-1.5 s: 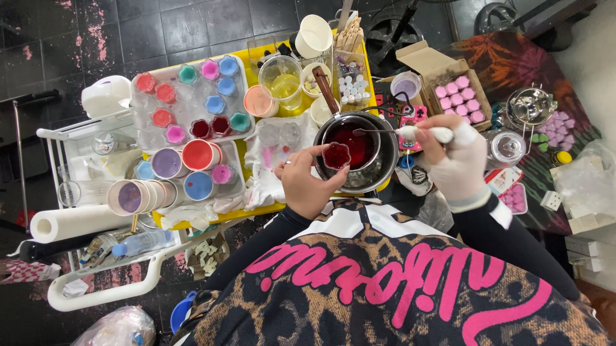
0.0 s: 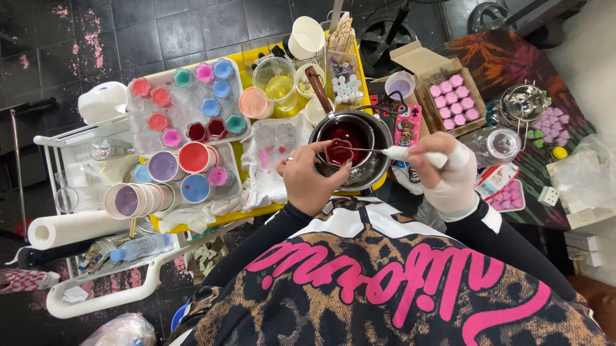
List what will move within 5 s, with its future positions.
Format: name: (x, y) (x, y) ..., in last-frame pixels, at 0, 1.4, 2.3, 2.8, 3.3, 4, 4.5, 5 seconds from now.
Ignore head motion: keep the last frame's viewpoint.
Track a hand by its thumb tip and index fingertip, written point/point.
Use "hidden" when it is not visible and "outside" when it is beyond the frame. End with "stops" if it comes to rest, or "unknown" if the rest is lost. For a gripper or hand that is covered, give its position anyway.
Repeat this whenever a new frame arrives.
small flower-shaped mold with dark red wax: (339, 152) (337, 155) (329, 140) (327, 155) (336, 155) stops
metal spoon with white handle: (393, 153) (402, 136) (394, 132) (381, 137) (399, 125) (407, 130) (380, 138) (402, 125)
left hand: (347, 166)/(328, 147) (347, 169)/(329, 148) (335, 159)/(319, 131) (334, 170)/(320, 149) (342, 170)/(329, 147) (345, 170)/(329, 146) (339, 175)/(322, 152) (342, 173)/(326, 150)
right hand: (408, 157)/(416, 152) (440, 121)/(435, 126) (416, 125)/(416, 124) (402, 123)/(399, 127) (436, 108)/(434, 111) (435, 127)/(437, 126) (398, 124)/(397, 125) (439, 110)/(437, 114)

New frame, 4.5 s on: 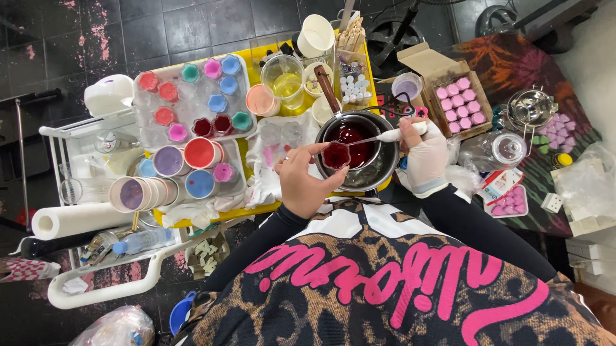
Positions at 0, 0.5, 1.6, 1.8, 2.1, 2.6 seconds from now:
metal spoon with white handle: (385, 136) (408, 123) (390, 136) (385, 138) (392, 133) (408, 135)
right hand: (405, 122)/(403, 123) (446, 108)/(444, 112) (406, 128)/(408, 126) (402, 125)/(400, 125) (419, 118)/(416, 123) (446, 121)/(441, 127)

